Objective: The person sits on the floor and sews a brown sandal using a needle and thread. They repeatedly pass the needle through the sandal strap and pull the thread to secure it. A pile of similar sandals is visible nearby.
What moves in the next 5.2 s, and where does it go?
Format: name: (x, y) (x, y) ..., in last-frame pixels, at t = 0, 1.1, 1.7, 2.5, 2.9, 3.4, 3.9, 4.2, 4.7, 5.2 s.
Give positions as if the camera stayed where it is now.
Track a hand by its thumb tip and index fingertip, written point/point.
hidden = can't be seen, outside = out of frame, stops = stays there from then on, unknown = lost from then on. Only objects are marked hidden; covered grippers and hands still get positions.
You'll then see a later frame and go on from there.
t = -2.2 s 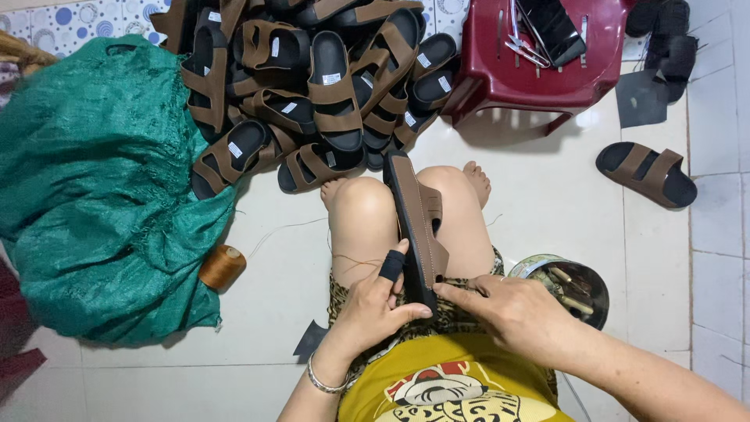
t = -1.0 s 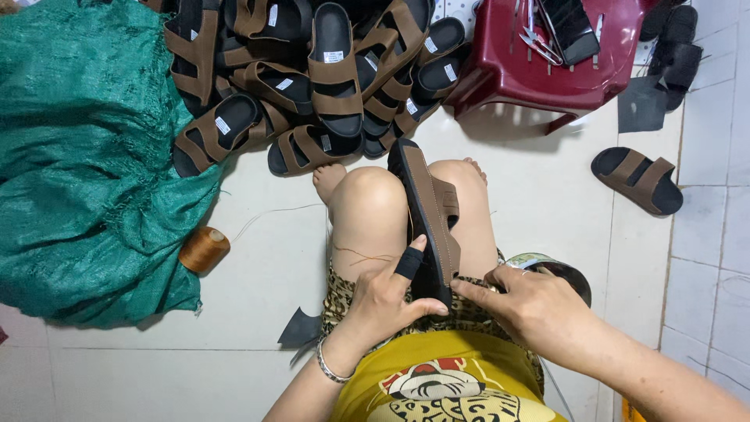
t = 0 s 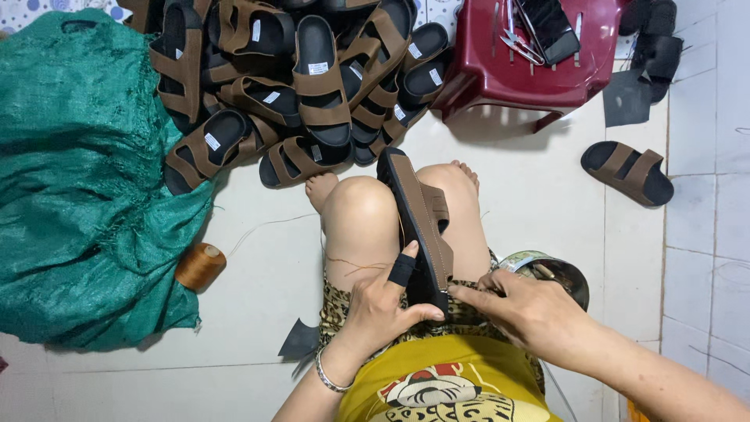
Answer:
brown sandal with black sole: (416, 232) (414, 223) (425, 254) (425, 250) (421, 238) (421, 238) (427, 248) (427, 248) (424, 243) (424, 237)
sewing awl needle with dark handle: (469, 290) (450, 284) (452, 289) (454, 298) (456, 289) (459, 285) (501, 300) (468, 291) (468, 286) (442, 285)
left hand: (445, 315)/(412, 245) (449, 305)/(407, 238) (444, 418)/(439, 364) (388, 408)/(394, 419) (424, 308)/(413, 328) (443, 314)/(429, 323) (333, 259)/(322, 259) (317, 266)/(312, 265) (436, 305)/(422, 282) (413, 300)/(391, 276)
right hand: (489, 314)/(458, 290) (477, 299)/(467, 284) (444, 343)/(430, 301) (477, 267)/(452, 270) (448, 299)/(449, 266) (466, 300)/(456, 275) (501, 301)/(476, 273) (475, 303)/(455, 286) (496, 313)/(452, 284) (456, 297)/(450, 295)

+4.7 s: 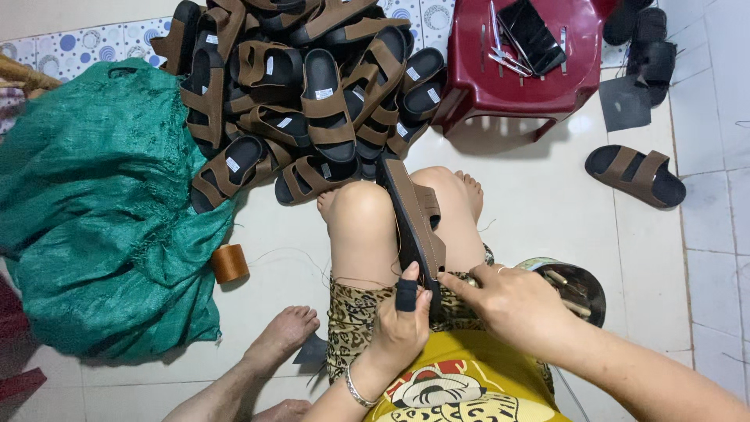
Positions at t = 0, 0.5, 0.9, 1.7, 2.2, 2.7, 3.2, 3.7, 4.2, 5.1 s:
sewing awl needle with dark handle: (462, 278) (434, 275) (432, 278) (512, 278) (522, 274) outside outside (726, 192) (697, 161) (458, 272)
spool of orange-brown thread: (230, 264) (230, 264) (230, 264) (230, 264) (232, 266) (237, 289) (249, 323) (250, 320) stops
left hand: (430, 294)/(413, 270) (409, 291)/(385, 267) (413, 291)/(389, 260) (375, 273)/(365, 277) (306, 264)/(296, 254) (291, 265)/(293, 257) (176, 261)/(182, 240) (186, 264)/(193, 266) (153, 275)/(153, 282) (428, 297)/(410, 235)
right hand: (490, 303)/(445, 275) (448, 286)/(442, 284) (440, 286)/(435, 266) (495, 292)/(481, 271) (504, 257)/(502, 271) outside (725, 167)/(710, 157) (685, 158)/(673, 147) (653, 157)/(655, 126) (468, 290)/(440, 265)

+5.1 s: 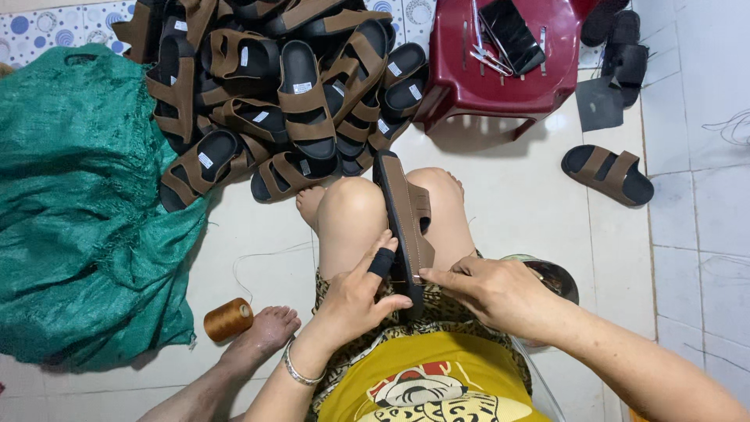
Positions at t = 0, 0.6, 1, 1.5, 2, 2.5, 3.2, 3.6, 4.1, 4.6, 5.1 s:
brown sandal with black sole: (402, 232) (392, 227) (391, 221) (396, 234) (402, 231) stops
sewing awl needle with dark handle: (441, 277) (434, 276) (426, 276) (417, 276) (463, 272) (447, 282) hidden hidden (456, 325) (472, 249) (443, 274)
left hand: (410, 302)/(392, 240) (415, 295)/(395, 242) (406, 280)/(394, 241) (401, 291)/(395, 312) (336, 264)/(311, 229) (438, 306)/(390, 253) (419, 306)/(389, 257) (398, 304)/(389, 330) (319, 208)/(331, 203) (288, 212)/(304, 215) (404, 295)/(385, 241)
right hand: (451, 295)/(423, 270) (452, 289)/(429, 278) (423, 273)/(414, 267) (441, 289)/(428, 268) (444, 280)/(438, 284) (470, 280)/(450, 258) (493, 263)/(476, 253) (589, 217)/(591, 201) (453, 327)/(454, 339) (452, 232)/(455, 265) (454, 290)/(429, 267)

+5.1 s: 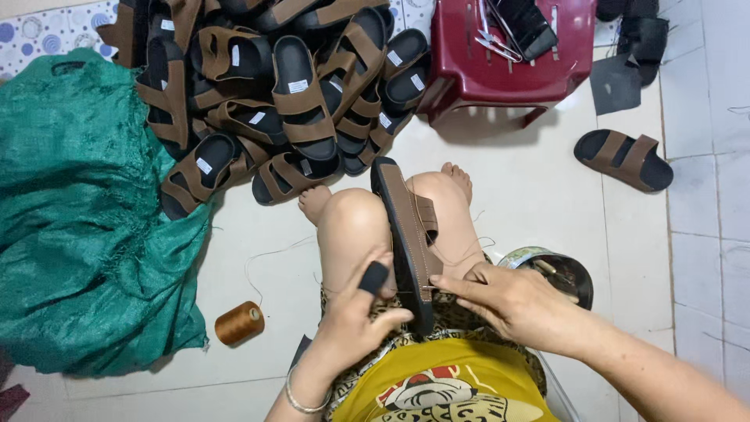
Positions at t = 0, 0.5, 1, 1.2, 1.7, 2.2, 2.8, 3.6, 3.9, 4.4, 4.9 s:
brown sandal with black sole: (407, 244) (405, 238) (400, 230) (399, 230) (405, 244) stops
sewing awl needle with dark handle: (452, 288) (452, 288) (436, 289) (434, 287) (428, 284) (530, 267) (478, 279) (491, 261) (472, 307) (501, 240) (446, 276)
left hand: (411, 313)/(389, 256) (425, 313)/(397, 254) (423, 309)/(393, 253) (423, 306)/(391, 252) (376, 318)/(392, 316) (395, 281)/(372, 257) (444, 308)/(394, 253) (316, 294)/(345, 291) (262, 243)/(292, 251) (277, 253)/(291, 270) (414, 307)/(391, 244)
right hand: (464, 305)/(437, 282) (490, 306)/(437, 282) (463, 305)/(434, 280) (442, 298)/(438, 280) (436, 294)/(424, 266) (518, 281)/(490, 244) (467, 266)/(494, 275) (474, 267)/(463, 239) (462, 313)/(456, 319) (481, 199)/(475, 209) (461, 289)/(431, 269)

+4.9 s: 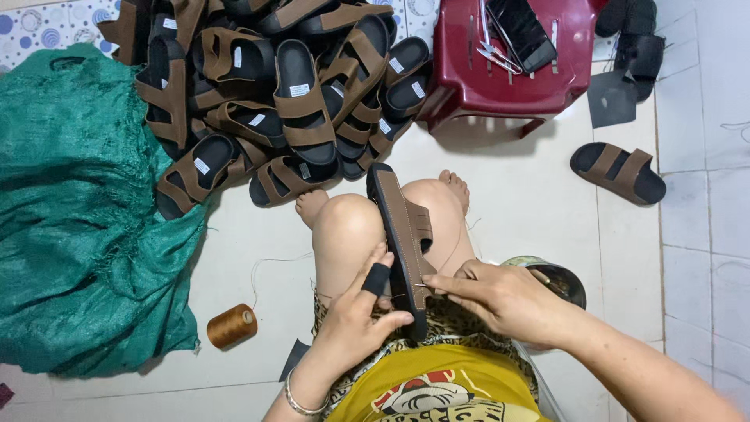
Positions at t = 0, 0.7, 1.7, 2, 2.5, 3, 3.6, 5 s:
brown sandal with black sole: (401, 249) (400, 239) (411, 247) (402, 249) (408, 245) (406, 244) (403, 285) (415, 290)
sewing awl needle with dark handle: (443, 287) (447, 285) (437, 279) (454, 286) (485, 282) (474, 305) (620, 245) hidden
left hand: (410, 318)/(389, 254) (425, 309)/(395, 257) (406, 299)/(407, 293) (335, 297)/(329, 279) (286, 268)/(267, 242) (448, 319)/(394, 261) (408, 367)/(388, 370) (272, 292)/(271, 288)
right hand: (458, 301)/(428, 280) (485, 305)/(432, 280) (459, 294)/(434, 267) (470, 287)/(438, 278) (479, 268)/(474, 278) (446, 326)/(451, 329) (635, 197)/(641, 199) (476, 339)/(449, 306)

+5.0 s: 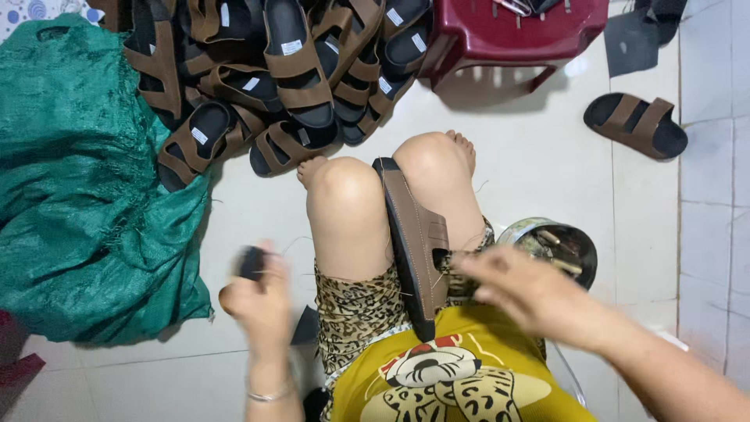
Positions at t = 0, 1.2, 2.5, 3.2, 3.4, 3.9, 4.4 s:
sewing awl needle with dark handle: hidden (432, 287) (461, 273) (468, 294) (461, 295) (548, 205) (448, 279)
left hand: (272, 255)/(271, 251) (399, 297)/(370, 310) (394, 307)/(394, 284) (308, 211)/(308, 199) (258, 195)/(275, 180) (236, 242)/(222, 253) (419, 313)/(394, 254)
right hand: (480, 297)/(451, 263) (432, 296)/(430, 275) (456, 270)/(448, 262) (464, 314)/(476, 318) (455, 304)/(443, 317) (532, 212)/(533, 172) (457, 296)/(429, 275)

